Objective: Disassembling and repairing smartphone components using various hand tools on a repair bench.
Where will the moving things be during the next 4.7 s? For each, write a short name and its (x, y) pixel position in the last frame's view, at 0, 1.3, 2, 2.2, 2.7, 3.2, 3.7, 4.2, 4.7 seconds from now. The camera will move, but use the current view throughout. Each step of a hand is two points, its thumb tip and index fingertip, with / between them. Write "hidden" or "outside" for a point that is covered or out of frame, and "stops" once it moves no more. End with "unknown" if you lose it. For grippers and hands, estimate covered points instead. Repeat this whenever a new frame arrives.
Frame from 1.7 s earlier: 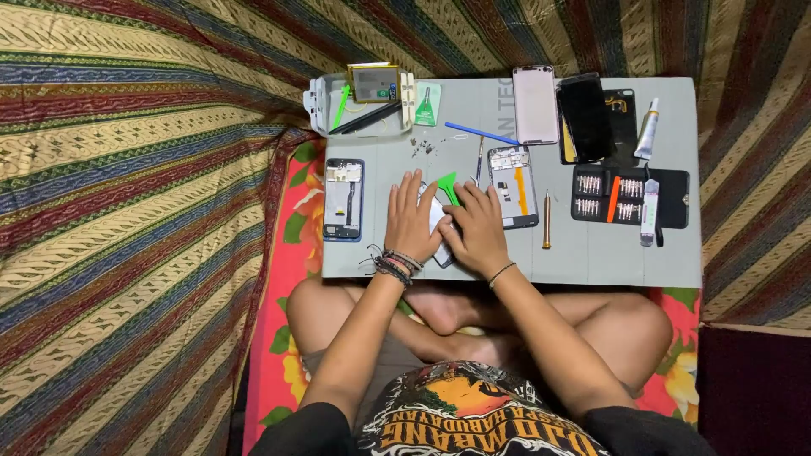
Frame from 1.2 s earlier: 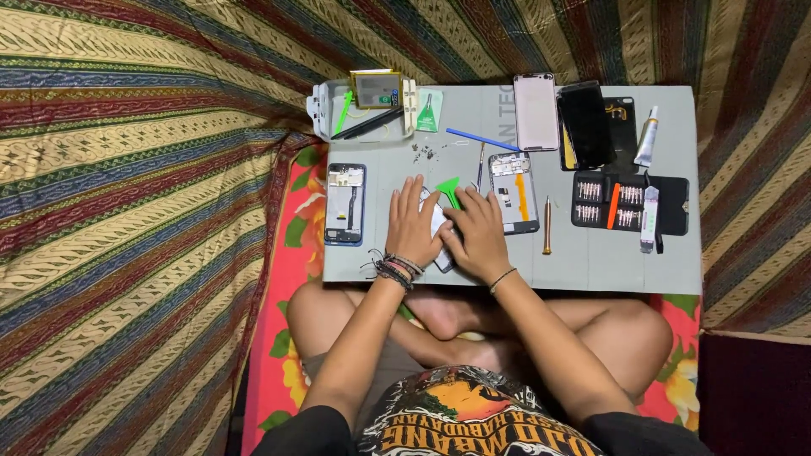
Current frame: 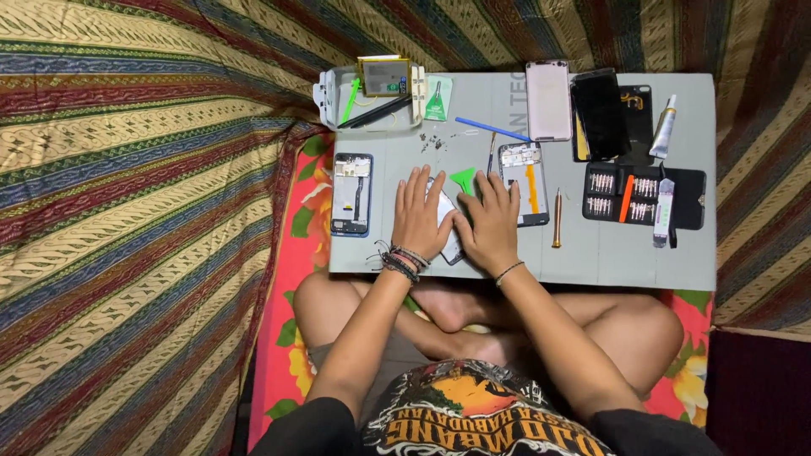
left hand: (455, 210)/(443, 175) (455, 203)/(439, 165) (456, 199)/(440, 173) (456, 200)/(437, 170) (456, 202)/(439, 176) (458, 205)/(441, 180) (457, 205)/(439, 172) (454, 205)/(434, 170) (499, 230)/(493, 195)
right hand: (453, 212)/(462, 194) (443, 214)/(450, 193) (442, 212)/(453, 181) (442, 212)/(451, 187) (442, 214)/(451, 192) (443, 217)/(454, 192) (445, 217)/(455, 192) (464, 225)/(470, 194) (548, 233)/(571, 207)

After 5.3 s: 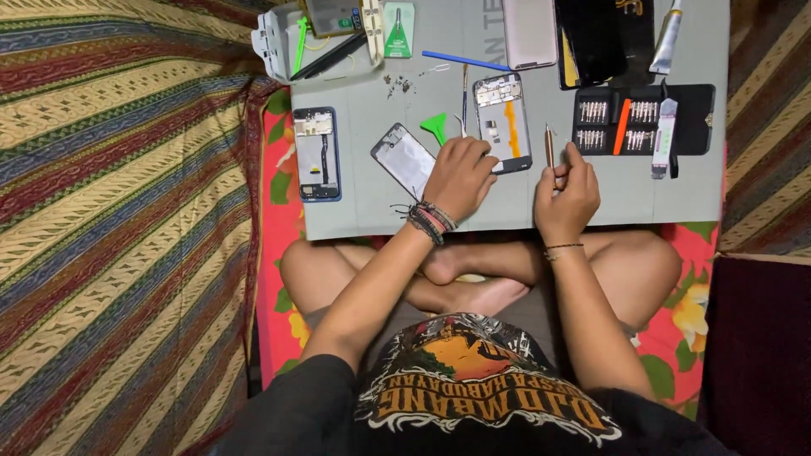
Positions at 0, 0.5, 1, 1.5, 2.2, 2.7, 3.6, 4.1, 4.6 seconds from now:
gold precision screwdriver: (550, 156) (543, 158) (538, 157) (547, 163) (515, 162) (430, 183) (472, 196) (478, 196) (508, 207)
phone chassis with black flex cable: (317, 153) (317, 153) (317, 153) (317, 153) (318, 155) (319, 156) (298, 151) (370, 156) (468, 183)
left hand: (498, 175)/(494, 163) (485, 139)/(485, 107) (480, 120)/(498, 96) (387, 158)/(368, 124) (337, 190)/(297, 163) (329, 196)/(303, 160) (331, 179)/(266, 154) (379, 189)/(368, 167) (486, 212)/(463, 195)
right hand: (552, 170)/(568, 147) (541, 169)/(550, 155) (540, 167)/(543, 160) (540, 177)/(548, 163) (513, 179)/(511, 164) (433, 201)/(430, 200) (472, 208)/(468, 204) (483, 203)/(473, 200) (504, 217)/(493, 224)

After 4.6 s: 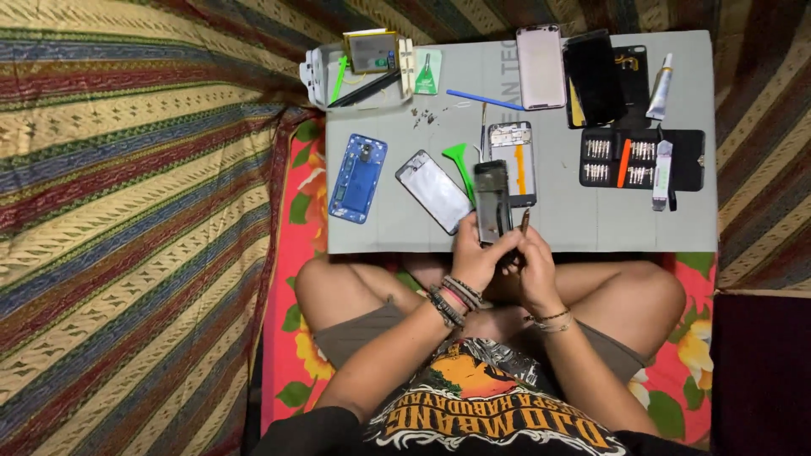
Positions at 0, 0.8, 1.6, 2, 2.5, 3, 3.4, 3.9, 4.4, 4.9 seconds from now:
gold precision screwdriver: (523, 231) (589, 208) (574, 185) (566, 188) (545, 148) (537, 146) (537, 154) (540, 166) stops
phone chassis with black flex cable: (492, 201) (560, 173) (558, 156) (549, 166) stops
left hand: (507, 230)/(482, 216) (477, 220)/(461, 184) (473, 219)/(454, 182) (471, 224)/(453, 187) (466, 230)/(441, 188) (469, 231)/(444, 190) (470, 236)/(448, 194) (450, 279)/(452, 260) (451, 288)/(440, 283) (441, 312)/(439, 298)
right hand: (520, 239)/(509, 246) (575, 203)/(573, 210) (568, 186)/(588, 168) (562, 192)/(573, 180) (546, 163)/(536, 160) (542, 175)/(534, 162) (536, 186)/(534, 173) (456, 287)/(458, 276) (453, 313)/(473, 308) (443, 322)/(447, 308)

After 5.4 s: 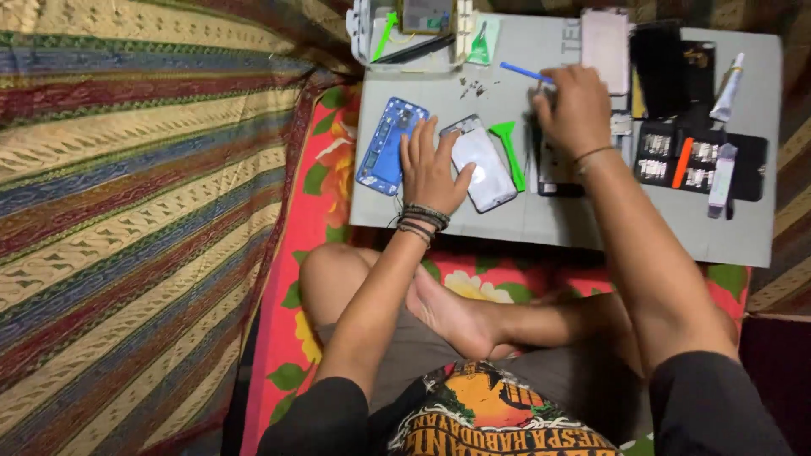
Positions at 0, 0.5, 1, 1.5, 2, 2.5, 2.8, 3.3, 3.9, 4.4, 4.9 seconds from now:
white-backed phone screen panel: (479, 162) (479, 162) (479, 162) (479, 162) (479, 162) (479, 162) (479, 162) (479, 162) (487, 159) (489, 154) (493, 153)
blue plastic pry stick: (532, 75) (527, 71) (550, 60) (603, 59) (639, 65) (647, 70) (675, 72) (669, 73) (541, 208) (544, 202) (595, 199)
thin dark metal spudger: (535, 111) (537, 125) (541, 140) (558, 137) (570, 139) (590, 123) (606, 105) (588, 103) stops
curved silver tweezers: (531, 155) (531, 155) (531, 155) (531, 155) (531, 155) (531, 155) (531, 155) (531, 155) (531, 155) (537, 195) (587, 199)
left hand: (471, 165)/(457, 136) (470, 164)/(457, 140) (471, 163)/(459, 138) (472, 162)/(459, 141) (473, 162)/(461, 142) (474, 161)/(460, 141) (474, 163)/(460, 143) (473, 164)/(462, 144) (523, 186)/(502, 147) (526, 201)/(511, 154) (528, 200)/(511, 154)
right hand: (539, 95)/(543, 75) (547, 76)/(537, 68) (565, 83)/(557, 60) (616, 77)/(609, 61) (651, 82)/(645, 64) (669, 92)/(663, 78) (680, 95)/(678, 74) (670, 93)/(677, 78) (534, 224)/(552, 211) (550, 214)/(558, 211) (598, 206)/(606, 205)

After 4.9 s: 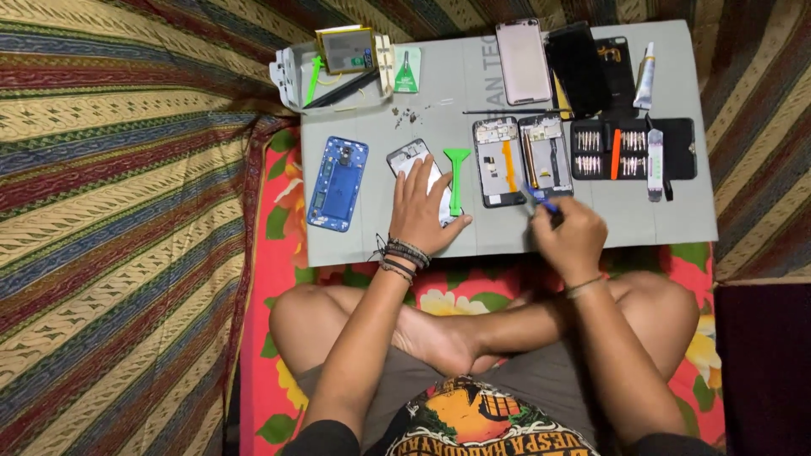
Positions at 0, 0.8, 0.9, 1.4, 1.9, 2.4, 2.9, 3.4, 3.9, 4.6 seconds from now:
white-backed phone screen panel: (426, 182) (427, 174) (427, 174) (427, 174) (427, 174) (423, 176) (405, 176) (411, 174) (415, 174) (411, 169)
wide green plastic scraper: (456, 180) (456, 180) (457, 179) (457, 163) (515, 152) stops
blue plastic pry stick: (544, 203) (563, 176) (564, 193) (544, 228) (541, 227) (513, 209) (455, 196) (450, 216) (442, 183) (433, 158)
curved silver tweezers: (531, 206) (541, 161) stops
left hand: (473, 218)/(451, 176) (479, 214)/(450, 178) (475, 206)/(449, 182) (464, 180)/(450, 187) (522, 164)/(504, 175) (434, 192)/(417, 159) (434, 195)/(414, 159) (430, 194)/(418, 158) (433, 194)/(422, 156) (424, 185)/(420, 154)
right hand: (542, 211)/(550, 209) (553, 185)/(562, 181) (553, 197)/(561, 195) (534, 227)/(536, 225) (535, 227)/(536, 224) (515, 229)/(507, 224) (444, 188)/(436, 178) (435, 201)/(433, 187) (445, 213)/(439, 192) (437, 194)/(430, 171)

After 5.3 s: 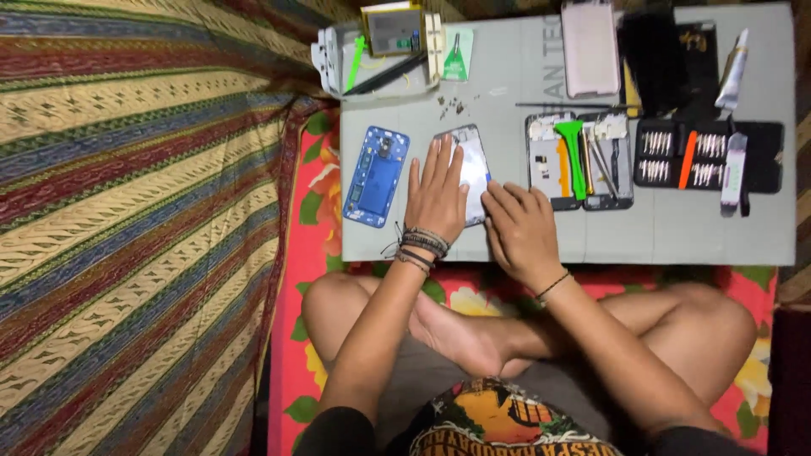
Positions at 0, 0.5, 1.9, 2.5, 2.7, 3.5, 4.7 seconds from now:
blue plastic pry stick: (489, 181) (488, 179) (501, 225) (503, 229) (497, 224) (502, 223) (504, 227)
right hand: (487, 219)/(484, 195) (487, 217)/(482, 193) (484, 201)/(477, 179) (489, 207)/(481, 188) (483, 194)/(474, 174) (489, 200)/(484, 193) (488, 197)/(477, 181)

